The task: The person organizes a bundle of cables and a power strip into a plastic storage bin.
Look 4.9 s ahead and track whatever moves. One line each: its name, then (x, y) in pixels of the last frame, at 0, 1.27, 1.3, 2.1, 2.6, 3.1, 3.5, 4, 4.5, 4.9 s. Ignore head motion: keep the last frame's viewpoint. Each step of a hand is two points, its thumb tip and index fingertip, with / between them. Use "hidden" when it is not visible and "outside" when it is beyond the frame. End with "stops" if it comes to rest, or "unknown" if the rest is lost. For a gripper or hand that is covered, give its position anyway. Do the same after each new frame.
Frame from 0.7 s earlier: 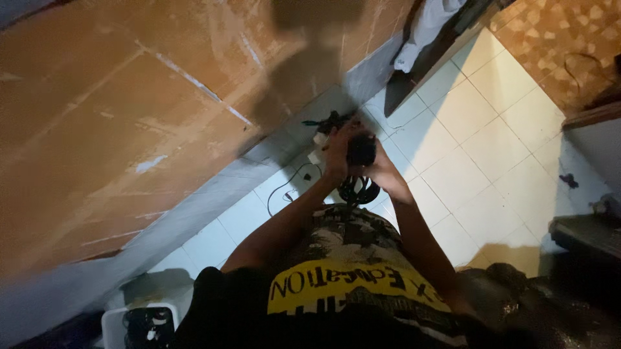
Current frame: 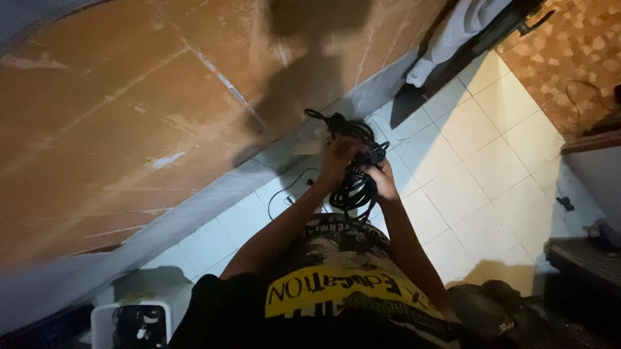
black cable bundle with white power strip: (355, 163) (353, 166) (354, 166) (360, 165) (352, 164) (340, 167) (331, 200) (333, 245) (320, 313) outside
left hand: (356, 149)/(358, 143) (381, 188)/(383, 160) (382, 189)/(385, 160) (331, 160)/(319, 133) (332, 164)/(334, 162) (310, 166)/(325, 159) (304, 211)/(316, 194) (314, 265)/(316, 241) (309, 335)/(305, 305) outside
right hand: (364, 167)/(363, 152) (371, 166)/(364, 160) (371, 164)/(364, 160) (374, 169)/(368, 157) (360, 165)/(358, 162) (343, 171)/(342, 159) (336, 206)/(331, 188) (339, 256)/(327, 244) (327, 332)/(313, 319) outside

